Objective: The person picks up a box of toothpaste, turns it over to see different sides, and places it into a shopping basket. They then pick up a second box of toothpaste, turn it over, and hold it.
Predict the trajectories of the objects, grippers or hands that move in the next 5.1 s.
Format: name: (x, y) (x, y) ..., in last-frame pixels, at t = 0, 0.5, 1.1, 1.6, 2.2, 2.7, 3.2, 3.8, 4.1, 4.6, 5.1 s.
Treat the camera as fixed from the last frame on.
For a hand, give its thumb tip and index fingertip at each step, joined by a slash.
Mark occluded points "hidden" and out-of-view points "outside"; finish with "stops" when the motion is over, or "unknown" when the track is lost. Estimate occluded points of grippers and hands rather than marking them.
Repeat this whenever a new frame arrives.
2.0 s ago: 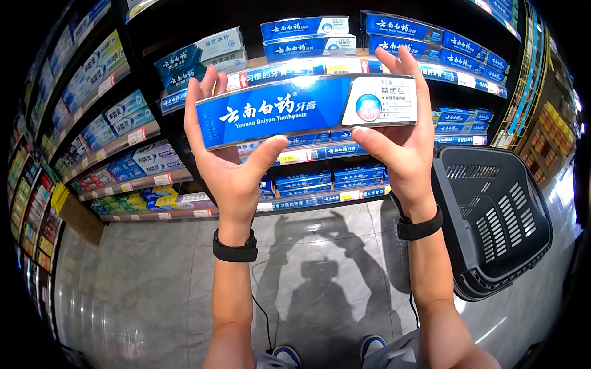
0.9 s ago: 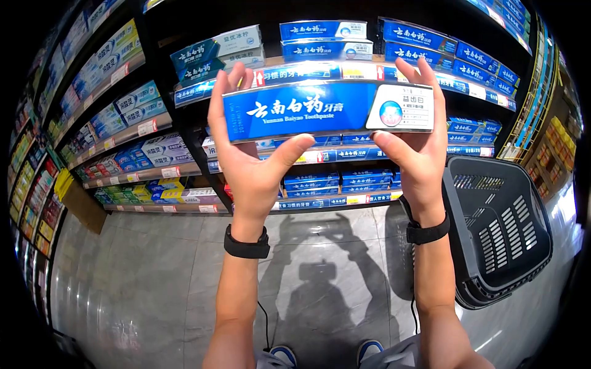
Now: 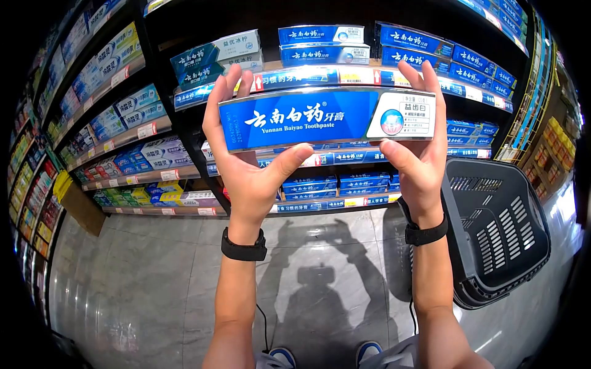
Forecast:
blue and white toothpaste box: (328, 117) (324, 117) (336, 116) (350, 143) (344, 151) (337, 149) (343, 152) (344, 154) (340, 157) stops
left hand: (313, 152)/(222, 77) (309, 150)/(222, 78) (311, 153)/(221, 73) (308, 179)/(223, 87) (285, 181)/(233, 84) (194, 275)/(190, 74) (182, 233)/(200, 67) (183, 249)/(204, 64) (180, 205)/(197, 68) (183, 204)/(195, 68) (166, 205)/(196, 68)
right hand: (386, 144)/(425, 63) (386, 144)/(422, 65) (406, 143)/(434, 64) (438, 162)/(449, 79) (444, 146)/(426, 84) (494, 158)/(435, 67) (428, 130)/(418, 82) (483, 142)/(451, 62) (432, 140)/(413, 77) (478, 152)/(444, 65) (461, 153)/(436, 62)

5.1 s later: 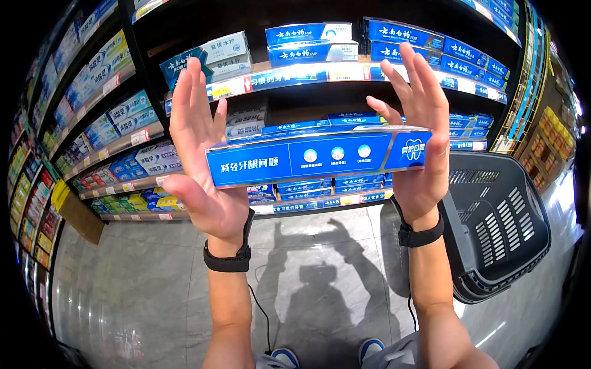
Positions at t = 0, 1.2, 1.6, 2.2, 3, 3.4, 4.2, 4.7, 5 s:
left hand: (152, 211)/(178, 74) (148, 203)/(193, 72) (155, 191)/(196, 72) unknown
right hand: (450, 147)/(422, 54) (481, 143)/(415, 53) (473, 140)/(412, 54) (460, 131)/(403, 57) (441, 129)/(397, 63) (436, 127)/(394, 66) (418, 118)/(387, 73) (415, 119)/(382, 81) (375, 155)/(380, 75)

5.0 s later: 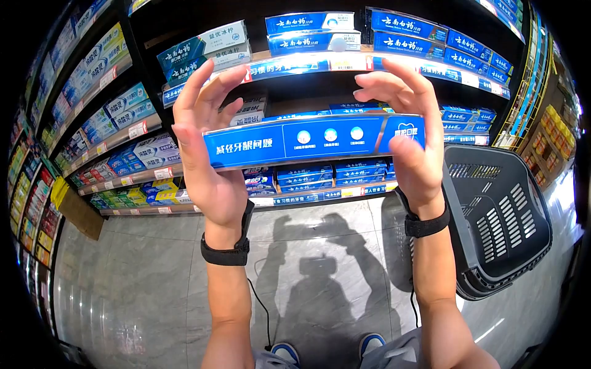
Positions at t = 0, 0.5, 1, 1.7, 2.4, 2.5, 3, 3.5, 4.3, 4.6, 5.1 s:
blue and white toothpaste box: (314, 139) (302, 138) (316, 129) (320, 132) (324, 135) (323, 134) (316, 132) stops
left hand: (161, 134)/(207, 64) (154, 121)/(202, 69) (183, 151)/(204, 58) (181, 139)/(199, 59) (176, 216)/(175, 61) (168, 222)/(172, 61) (149, 196)/(155, 66) (162, 186)/(176, 59) (186, 155)/(191, 57) unknown
right hand: (383, 144)/(386, 60) (353, 163)/(379, 54) (375, 126)/(397, 53) (398, 134)/(418, 41) (427, 106)/(401, 53) (443, 115)/(411, 46) unknown

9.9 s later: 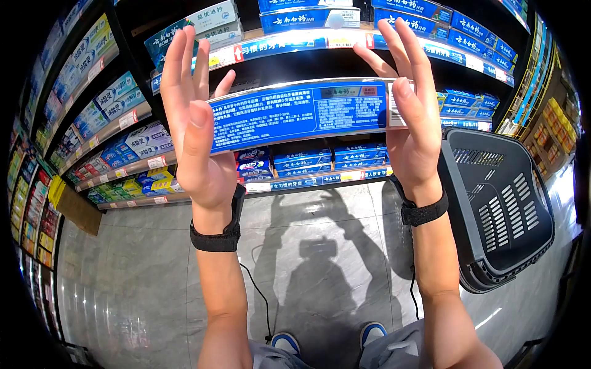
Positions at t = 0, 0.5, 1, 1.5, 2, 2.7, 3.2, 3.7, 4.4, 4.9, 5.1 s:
left hand: (187, 117)/(177, 35) (194, 117)/(181, 36) (192, 114)/(177, 37) (202, 112)/(192, 37) (194, 111)/(191, 37) unknown
right hand: (396, 69)/(397, 17) (395, 69)/(395, 19) (391, 70)/(391, 19) (391, 75)/(388, 24) (386, 70)/(384, 24) (397, 78)/(383, 27) (383, 82)/(378, 42) (381, 82)/(375, 43) (381, 85)/(369, 47) stops

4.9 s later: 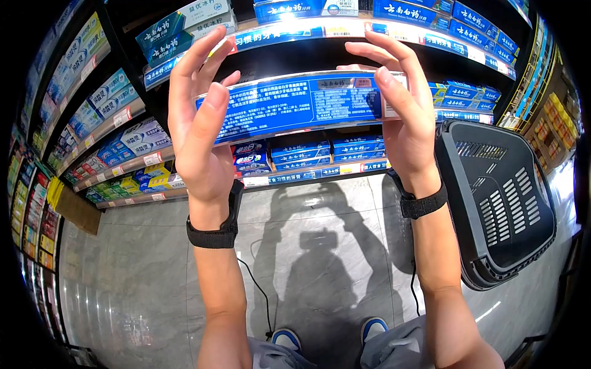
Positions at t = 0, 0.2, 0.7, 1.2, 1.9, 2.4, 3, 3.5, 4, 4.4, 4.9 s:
left hand: (212, 99)/(212, 30) (215, 99)/(216, 32) (216, 97)/(221, 34) (219, 94)/(220, 34) (226, 91)/(223, 38) (226, 91)/(223, 38) (222, 90)/(219, 34) (219, 93)/(211, 27) (215, 91)/(209, 25) (210, 88)/(204, 26) (168, 88)/(207, 88)

